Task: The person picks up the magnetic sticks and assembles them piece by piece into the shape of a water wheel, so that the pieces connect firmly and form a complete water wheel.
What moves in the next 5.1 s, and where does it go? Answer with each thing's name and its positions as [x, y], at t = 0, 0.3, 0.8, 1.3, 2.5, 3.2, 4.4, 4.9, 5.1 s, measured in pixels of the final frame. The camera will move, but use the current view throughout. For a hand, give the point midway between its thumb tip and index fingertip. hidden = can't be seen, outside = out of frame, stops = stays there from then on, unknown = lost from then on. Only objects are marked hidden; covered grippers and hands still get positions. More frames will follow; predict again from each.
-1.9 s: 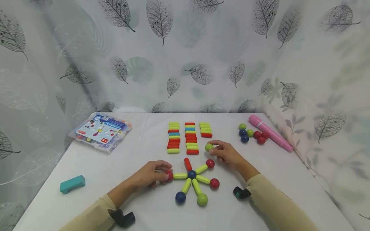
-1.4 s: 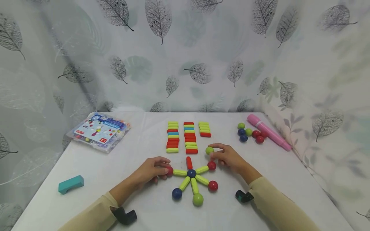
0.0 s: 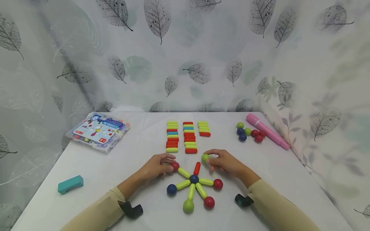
green magnetic ball: [205, 158] [201, 159] [201, 160] [201, 160] [201, 160] [201, 160] [207, 165] [198, 156] [194, 155]
red magnetic stick: [205, 134] [205, 134] [205, 134] [206, 135] [209, 164] [210, 168] [211, 174] [206, 162] [203, 160]
right hand: [206, 158] [202, 159] [209, 140] [210, 137] [214, 167] [214, 171] [214, 179] [210, 164] [207, 162]

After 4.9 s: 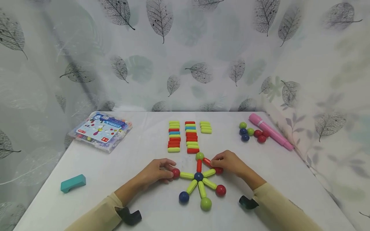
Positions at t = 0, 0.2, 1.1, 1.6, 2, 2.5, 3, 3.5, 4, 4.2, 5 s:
green magnetic ball: [199, 157] [196, 156] [185, 160] stops
red magnetic stick: [208, 162] [205, 160] [196, 160] stops
red magnetic stick: [193, 151] [193, 151] [193, 151] [193, 151] [192, 151] [191, 151] [191, 151] [203, 148] [214, 162] [214, 164] [211, 168]
right hand: [212, 164] [209, 162] [199, 160] [198, 148] [198, 149] [194, 152] [194, 153] [207, 151] [218, 165] [217, 168] [215, 171]

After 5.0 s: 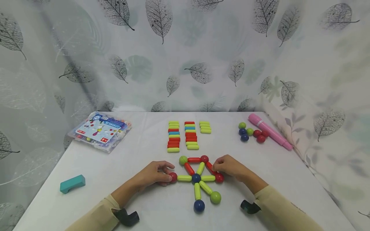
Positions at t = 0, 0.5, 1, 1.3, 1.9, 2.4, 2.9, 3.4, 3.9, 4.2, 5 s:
green magnetic ball: [183, 160] [183, 160] [183, 161] [178, 164] [172, 174] [172, 174] [172, 174] [172, 175] [171, 173] [171, 175] [171, 176]
red magnetic stick: [194, 160] [194, 160] [195, 160] [188, 161] [179, 165] stops
red magnetic stick: [210, 167] [211, 168] [213, 168] [208, 164] [197, 160] stops
yellow-green magnetic stick: [206, 132] [206, 132] [206, 132] [206, 132] [206, 132] [206, 132] [205, 131] [205, 133] [210, 140] [215, 160] [212, 170]
left hand: [175, 174] [175, 174] [176, 175] [175, 183] [173, 191] [172, 168] [174, 171] [174, 173] stops
right hand: [214, 171] [214, 167] [218, 173] [215, 167] [206, 158] [214, 133] [209, 133] [208, 133] [214, 143] [219, 164] [215, 175]

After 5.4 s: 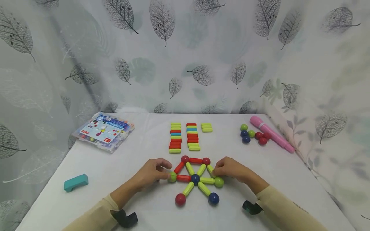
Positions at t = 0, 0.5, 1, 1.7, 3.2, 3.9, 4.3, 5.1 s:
green magnetic ball: [172, 177] [173, 177] [173, 183] [173, 183] [173, 184] [174, 186] stops
red magnetic stick: [195, 160] [195, 160] [195, 160] [195, 160] [194, 162] [187, 158] stops
yellow-green magnetic stick: [212, 171] [211, 171] [210, 171] [210, 171] [211, 169] [206, 161] stops
yellow-green magnetic stick: [207, 130] [207, 130] [207, 130] [210, 136] [227, 189] [218, 176] stops
left hand: [174, 173] [177, 173] [176, 178] [176, 177] [182, 170] [179, 172] stops
right hand: [214, 175] [214, 168] [211, 131] [214, 139] [228, 192] [220, 178] stops

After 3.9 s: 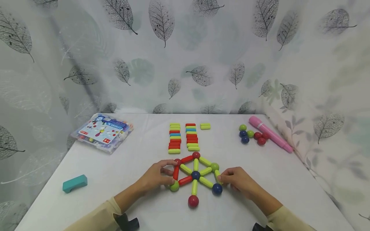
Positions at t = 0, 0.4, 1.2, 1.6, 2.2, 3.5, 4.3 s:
green magnetic ball: [174, 186] [175, 187] [175, 187] [175, 187] [175, 187] [178, 190] [189, 200]
red magnetic stick: [176, 173] [176, 173] [176, 173] [176, 173] [176, 173] [177, 176] [180, 190]
red magnetic stick: [187, 159] [186, 159] [186, 159] [186, 159] [186, 159] [184, 160] [177, 169]
yellow-green magnetic stick: [205, 161] [205, 160] [205, 160] [205, 160] [205, 160] [202, 158] [190, 158]
yellow-green magnetic stick: [217, 176] [216, 175] [216, 175] [216, 175] [216, 175] [215, 172] [208, 163]
right hand: [219, 179] [218, 178] [217, 179] [217, 179] [216, 178] [218, 178] [217, 144]

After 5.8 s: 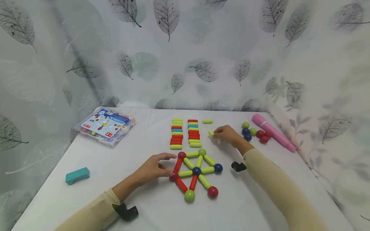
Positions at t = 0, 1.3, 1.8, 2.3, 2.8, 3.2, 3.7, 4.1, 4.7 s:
yellow-green magnetic stick: [212, 134] [221, 177] [219, 179] stops
left hand: [177, 166] [183, 165] [184, 169] stops
right hand: [214, 136] [222, 179] [220, 180] [219, 180] [218, 181] [219, 180] [213, 188] [215, 186] [212, 182]

